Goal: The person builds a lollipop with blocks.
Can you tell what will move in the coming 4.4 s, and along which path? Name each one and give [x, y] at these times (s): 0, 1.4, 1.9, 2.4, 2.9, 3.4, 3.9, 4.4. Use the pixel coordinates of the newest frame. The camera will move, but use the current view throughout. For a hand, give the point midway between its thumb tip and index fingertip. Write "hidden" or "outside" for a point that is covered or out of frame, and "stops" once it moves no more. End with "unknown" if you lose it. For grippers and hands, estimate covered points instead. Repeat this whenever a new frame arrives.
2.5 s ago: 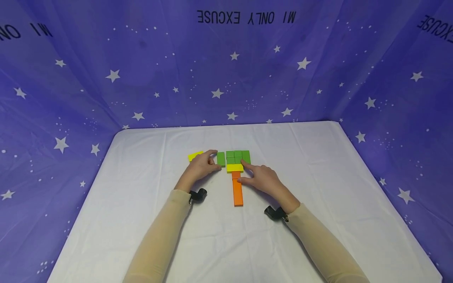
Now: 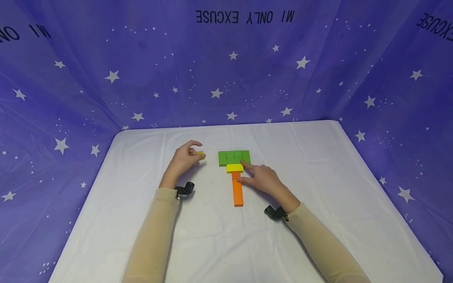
yellow rectangular block: [198, 155] [196, 156] [199, 151] [205, 148] [217, 145] [226, 145] [231, 146] [233, 146]
left hand: [202, 151] [190, 158] [193, 154] [199, 150] [211, 147] [220, 147] [225, 147] [227, 147]

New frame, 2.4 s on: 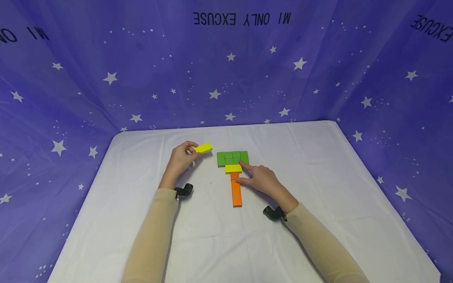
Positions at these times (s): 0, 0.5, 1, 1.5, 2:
yellow rectangular block: [204, 149] [216, 146] [224, 146] [229, 147] [231, 147]
left hand: [197, 150] [209, 148] [219, 148] [224, 148] [225, 147]

